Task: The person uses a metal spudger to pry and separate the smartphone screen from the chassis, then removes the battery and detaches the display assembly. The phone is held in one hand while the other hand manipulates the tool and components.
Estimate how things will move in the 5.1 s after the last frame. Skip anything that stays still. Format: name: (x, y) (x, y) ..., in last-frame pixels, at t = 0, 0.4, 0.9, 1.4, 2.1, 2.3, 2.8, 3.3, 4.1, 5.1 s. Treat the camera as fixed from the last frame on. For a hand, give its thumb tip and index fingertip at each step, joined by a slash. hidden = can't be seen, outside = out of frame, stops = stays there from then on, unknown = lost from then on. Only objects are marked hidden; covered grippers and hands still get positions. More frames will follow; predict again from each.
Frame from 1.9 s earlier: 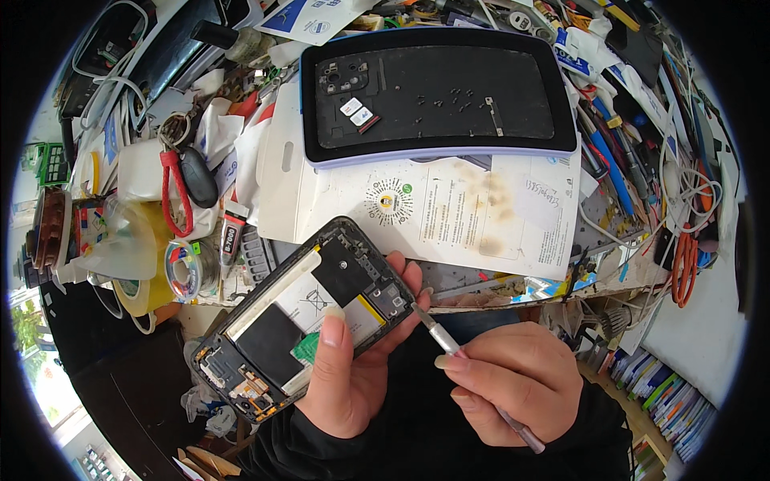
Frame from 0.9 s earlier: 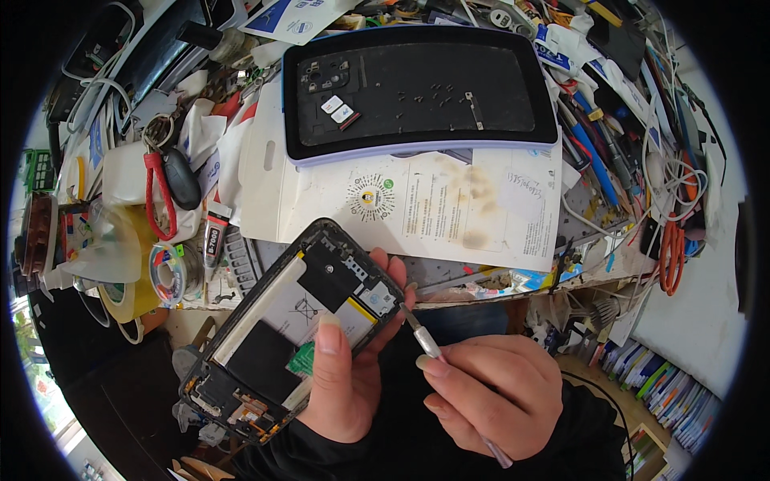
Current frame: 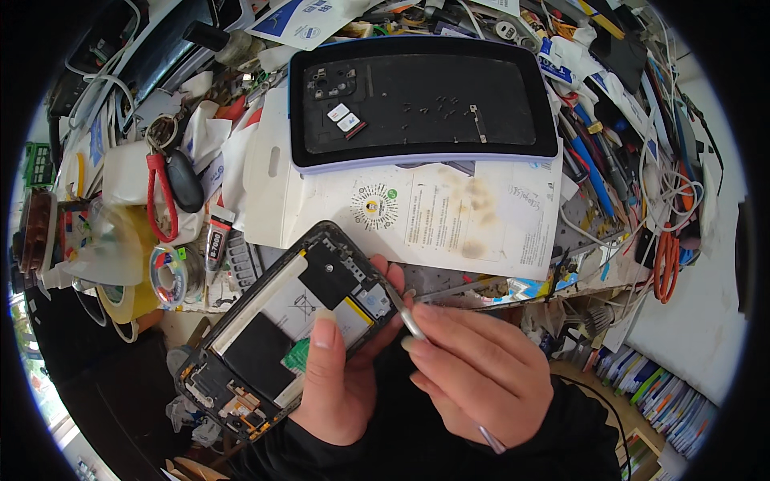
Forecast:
metal spudger: (439, 361) (449, 377) (431, 356) (421, 343) (421, 369) (422, 366) (416, 359) (424, 336) (391, 347) (454, 327)
left hand: (307, 319)/(346, 258) (320, 322)/(344, 258) (316, 316)/(345, 256) (313, 320)/(346, 265) (318, 331)/(344, 279) (327, 336)/(337, 278) (328, 336)/(331, 280) (320, 334)/(329, 289) (324, 339)/(332, 296) (333, 328)/(342, 273)
right hand: (411, 367)/(421, 338) (415, 369)/(426, 343) (409, 359)/(414, 327) (409, 359)/(407, 325) (407, 364)/(397, 335) (405, 351)/(390, 317) (391, 345)/(384, 308) (408, 335)/(389, 302) (385, 342)/(361, 319) (422, 320)/(403, 294)

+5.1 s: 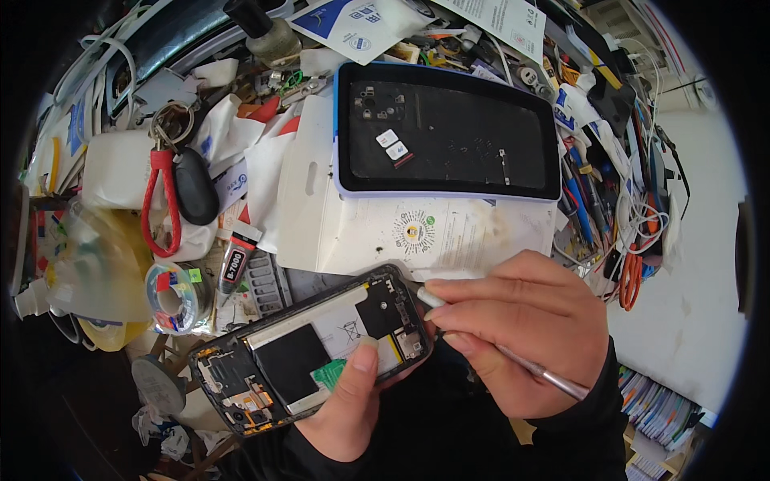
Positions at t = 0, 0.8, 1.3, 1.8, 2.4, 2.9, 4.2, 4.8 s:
opened smartphone with exposed battery: (312, 350) (314, 350) (334, 379) (369, 445) (369, 460) (345, 431) (363, 460) (361, 438)
metal spudger: (490, 340) (509, 390) (559, 396) (533, 442) (582, 364) (599, 182) hidden hidden
black and lavender tray holding phone parts: (448, 133) (448, 133) (448, 133) (448, 133) (448, 133) (448, 133) (441, 235) (439, 241)
left hand: (366, 346)/(358, 290) (365, 341)/(372, 285) (369, 390)/(402, 329) (417, 472)/(431, 386) (426, 479)/(428, 408) (394, 451)/(384, 366) outside/(444, 390) (284, 451)/(420, 355)
right hand: (457, 335)/(450, 316) (483, 392)/(475, 373) (536, 419)/(532, 393) (469, 463)/(504, 383) (569, 367)/(553, 352) (602, 198)/(601, 171) (517, 333)/(520, 330) (525, 389)/(528, 383)

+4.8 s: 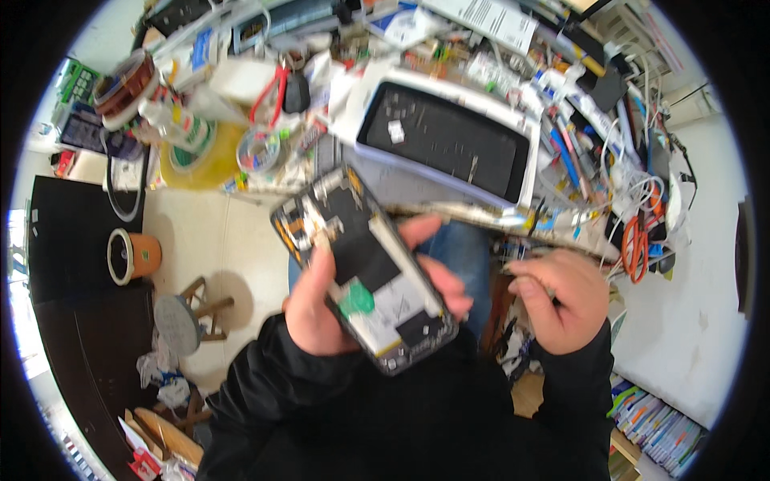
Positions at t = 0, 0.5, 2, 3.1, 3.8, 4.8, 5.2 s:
opened smartphone with exposed battery: (363, 269) (360, 273) (409, 327) (412, 332) (412, 336) (341, 257) (332, 258)
left hand: (301, 233)/(424, 221) (290, 232)/(407, 215) (401, 352)/(405, 275) (398, 354)/(411, 291) (389, 353)/(409, 271) (323, 259)/(326, 231) (336, 274)/(317, 235)
right hand: (517, 278)/(517, 264) (442, 325)/(424, 309) (453, 326)/(417, 299) (451, 338)/(415, 301) (444, 340)/(412, 313) (436, 320)/(419, 280) (434, 321)/(415, 286)

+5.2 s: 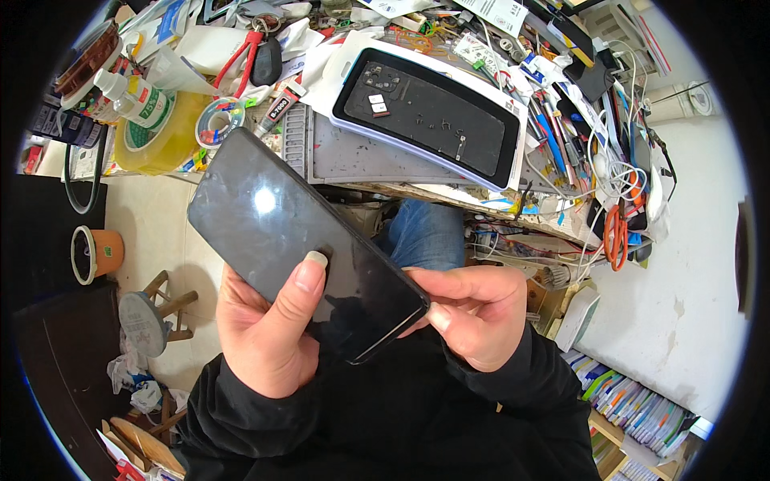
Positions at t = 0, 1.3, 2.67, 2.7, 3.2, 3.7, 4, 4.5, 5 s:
opened smartphone with exposed battery: (304, 247) (338, 255) (354, 276) (353, 275) (350, 281) (351, 286) (355, 288) (364, 294) (350, 298)
left hand: (310, 265)/(286, 219) (391, 311)/(346, 231) (394, 339)/(363, 269) (394, 339)/(363, 269) (394, 338)/(361, 262) (397, 339)/(359, 279) (396, 343)/(365, 260) (403, 350)/(369, 260) (380, 349)/(348, 241)
right hand: (423, 315)/(402, 276) (398, 322)/(395, 310) (409, 319)/(359, 203) (409, 319)/(358, 203) (405, 320)/(351, 212) (403, 318)/(342, 219) (401, 304)/(354, 226) (404, 286)/(368, 248) (405, 282)/(390, 228)

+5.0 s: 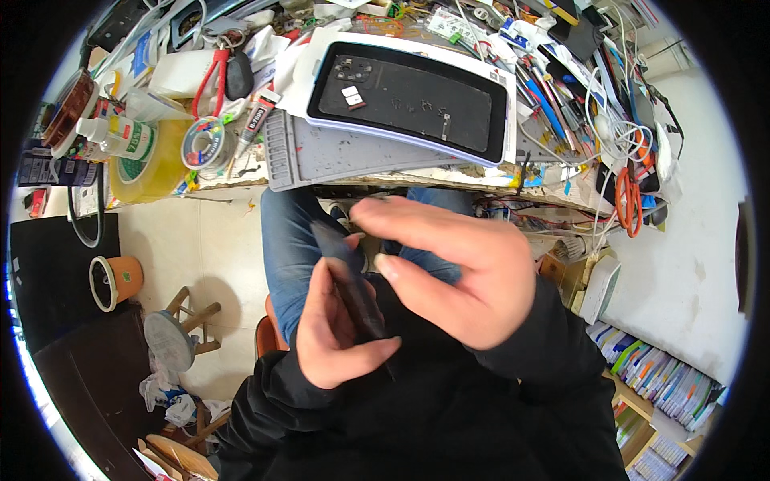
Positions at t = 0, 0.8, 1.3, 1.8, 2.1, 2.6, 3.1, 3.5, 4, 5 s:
opened smartphone with exposed battery: (354, 295) (284, 275) (293, 284) (285, 286) (285, 284) (301, 308) (323, 322) (336, 326) (352, 347) (382, 350)
left hand: (388, 344)/(347, 238) (299, 305)/(293, 190) (334, 328)/(296, 189) (264, 313)/(315, 175) (257, 311)/(321, 173) (255, 348)/(278, 190) (219, 339)/(317, 208) (236, 372)/(331, 206) (290, 430)/(347, 213) (333, 414)/(371, 227)
right hand: (400, 275)/(376, 221) (391, 349)/(363, 317) (405, 332)/(387, 287) (397, 334)/(372, 311) (395, 341)/(374, 319) (417, 381)/(397, 370) (423, 402)/(400, 399) (409, 366)/(386, 372) (411, 333)/(394, 320) (419, 313)/(402, 300)

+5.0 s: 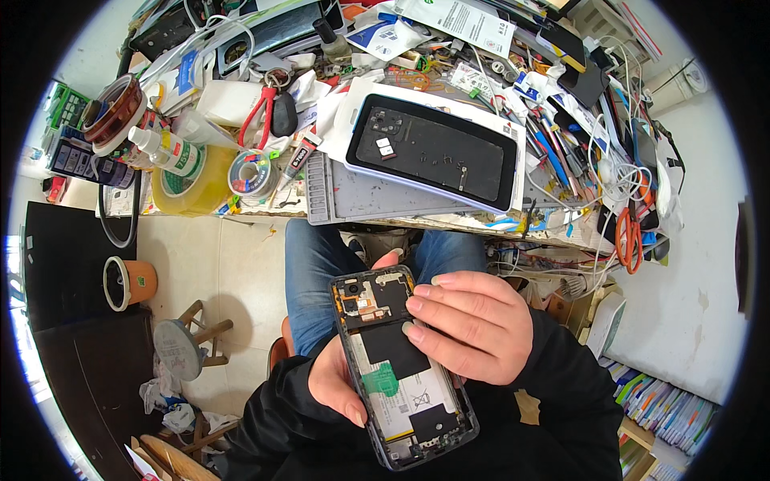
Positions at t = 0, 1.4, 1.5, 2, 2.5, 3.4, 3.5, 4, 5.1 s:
opened smartphone with exposed battery: (398, 367) (386, 378) (390, 378) (383, 329) (397, 333) (418, 351) (424, 354) (431, 352) (370, 317)
left hand: (350, 420)/(394, 262) (313, 417)/(436, 360) (337, 430)/(441, 336) (415, 379)/(361, 268) (415, 369)/(372, 290) (419, 384)/(400, 307) (419, 385)/(403, 311) (421, 382)/(413, 311) (406, 368)/(374, 279)
right hand: (432, 337)/(418, 325) (440, 323)/(427, 311) (444, 324)/(423, 310) (426, 326)/(394, 268) (428, 326)/(403, 302) (461, 354)/(409, 314) (467, 351)/(411, 317) (458, 332)/(418, 314) (430, 342)/(416, 271)

